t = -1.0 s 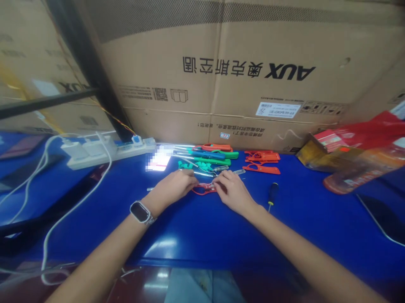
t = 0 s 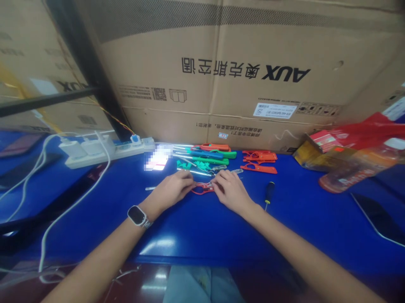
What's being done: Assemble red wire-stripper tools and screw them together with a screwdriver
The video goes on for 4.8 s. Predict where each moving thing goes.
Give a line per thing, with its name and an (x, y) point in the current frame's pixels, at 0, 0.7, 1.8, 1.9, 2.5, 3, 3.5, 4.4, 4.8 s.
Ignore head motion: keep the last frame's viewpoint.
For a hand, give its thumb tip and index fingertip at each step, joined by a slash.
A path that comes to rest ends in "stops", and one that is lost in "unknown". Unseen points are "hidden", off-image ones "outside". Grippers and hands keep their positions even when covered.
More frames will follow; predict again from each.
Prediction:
silver metal tube: (151, 189) (151, 189) (151, 189) (151, 189) (151, 189) (151, 189) (183, 187) (171, 176) (157, 177)
left hand: (195, 186)/(196, 188) (198, 184)/(198, 186) (193, 189)/(196, 191) (192, 188)/(196, 190) (187, 192)/(192, 188) (193, 197)/(195, 192) (190, 188)/(195, 179) (195, 187)/(202, 179) (187, 179)/(193, 179)
right hand: (213, 184)/(212, 186) (213, 183)/(211, 186) (205, 184)/(207, 190) (205, 185)/(207, 191) (205, 185)/(207, 190) (205, 185)/(206, 188) (208, 183)/(209, 186) (210, 177)/(205, 175) (210, 168)/(208, 168)

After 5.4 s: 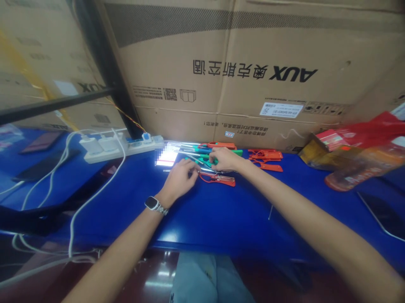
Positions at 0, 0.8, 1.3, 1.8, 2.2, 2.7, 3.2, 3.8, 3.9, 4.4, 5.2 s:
small green plastic trigger: (213, 162) (220, 163) (214, 169) (207, 173) (209, 173) (211, 173) (209, 175) (208, 177) (207, 177) (210, 177) (212, 175)
left hand: (194, 170)/(199, 173) (221, 166)/(226, 160) (209, 167)/(208, 161) (208, 178)/(208, 172) (209, 175)/(213, 170) (209, 173)/(214, 168) (205, 171)/(211, 173) (203, 174)/(210, 177) (203, 173)/(208, 178) (207, 174)/(211, 174) (206, 180)/(207, 181)
right hand: (214, 166)/(212, 164) (222, 160)/(218, 163) (218, 172)/(220, 174) (216, 178)/(215, 178) (215, 176)/(211, 172) (214, 171)/(214, 173) (218, 178)/(216, 176) (216, 179)/(212, 180) (216, 179)/(212, 180) (217, 179)/(217, 178) (212, 177)/(210, 174)

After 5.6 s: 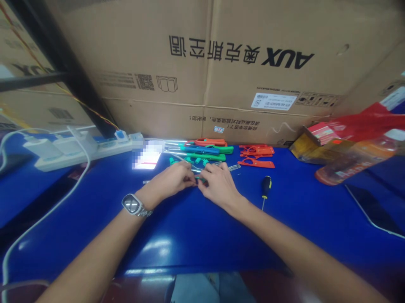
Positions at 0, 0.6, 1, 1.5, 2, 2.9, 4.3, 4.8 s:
red tool body with metal internals: (201, 182) (199, 181) (198, 181) (199, 180) (199, 179) (200, 179) (210, 176) (211, 177)
left hand: (193, 183)/(193, 186) (194, 183)/(194, 186) (193, 177)/(194, 174) (192, 175)/(192, 178) (193, 175)/(192, 179) (195, 178)/(193, 178) (203, 183)/(211, 169) (204, 184)/(204, 187)
right hand: (199, 179)/(202, 182) (200, 178)/(200, 180) (201, 178)/(200, 180) (203, 177)/(201, 178) (202, 176)/(202, 177) (205, 177)/(202, 178) (213, 180)/(205, 174) (218, 180)/(213, 176)

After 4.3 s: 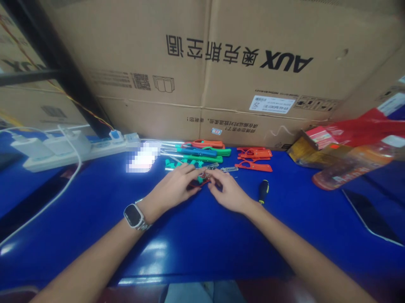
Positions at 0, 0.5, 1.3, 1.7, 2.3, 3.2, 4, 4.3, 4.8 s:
small green plastic trigger: (200, 179) (199, 181) (194, 183) (195, 185) (195, 186) (196, 185) (196, 186) (196, 185) hidden
left hand: (199, 186)/(207, 172) (200, 188)/(200, 190) (197, 189)/(198, 181) (198, 191)/(203, 181) (197, 190)/(205, 185) (197, 190)/(201, 185) (196, 191)/(201, 186) (196, 191)/(201, 187) (199, 190)/(206, 188)
right hand: (210, 183)/(201, 177) (214, 184)/(209, 179) (210, 182)/(208, 183) (205, 176)/(204, 179) (207, 184)/(207, 187) (208, 185)/(208, 186) (209, 188)/(209, 191) (211, 186)/(210, 189) (211, 186)/(211, 190)

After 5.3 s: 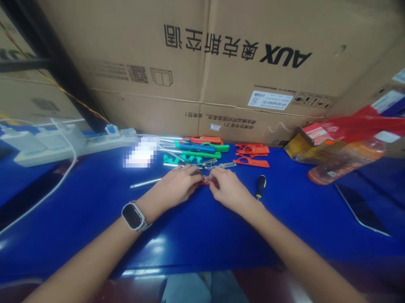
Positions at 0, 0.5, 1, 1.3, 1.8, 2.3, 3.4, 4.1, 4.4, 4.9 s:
red tool body with metal internals: (206, 180) (210, 181) (209, 181) (209, 182) (207, 182) (205, 181) (205, 179) (204, 179) (203, 179) (192, 181)
silver metal tube: (147, 183) (147, 183) (147, 183) (147, 183) (147, 183) (147, 183) (170, 178) (144, 183) (138, 188) (160, 182)
left hand: (198, 184)/(203, 182) (200, 183)/(204, 183) (199, 185)/(206, 181) (200, 184)/(206, 183) (199, 181)/(202, 180) (196, 185)/(198, 174) (187, 180)/(185, 176) (185, 174)/(189, 172) (181, 165)/(181, 171) (169, 180)/(174, 178)
right hand: (212, 182)/(209, 185) (212, 180)/(211, 179) (212, 179)/(209, 180) (214, 180)/(209, 181) (212, 186)/(213, 186) (212, 183)/(208, 181) (216, 182)/(210, 178) (215, 182)/(208, 178) (215, 182)/(208, 180) (193, 180)/(190, 178)

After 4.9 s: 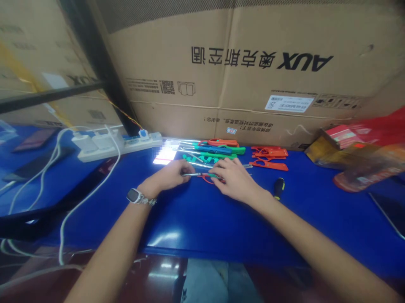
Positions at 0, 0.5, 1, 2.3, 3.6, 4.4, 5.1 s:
red tool body with metal internals: (211, 178) (207, 180) (209, 179) (210, 180) (217, 181) (220, 177) (220, 177)
silver metal tube: (189, 175) (185, 175) (187, 176) (191, 177) (198, 176) (189, 176) (182, 176)
left hand: (190, 177)/(194, 176) (192, 177)/(197, 177) (197, 181)/(198, 178) (195, 179)/(195, 179) (198, 176)/(195, 185) (201, 170)/(204, 169) (255, 162)/(255, 161)
right hand: (212, 177)/(209, 176) (200, 176)/(199, 178) (200, 176)/(200, 178) (200, 178)/(199, 180) (206, 183)/(201, 180) (220, 165)/(215, 164) (270, 167)/(263, 162)

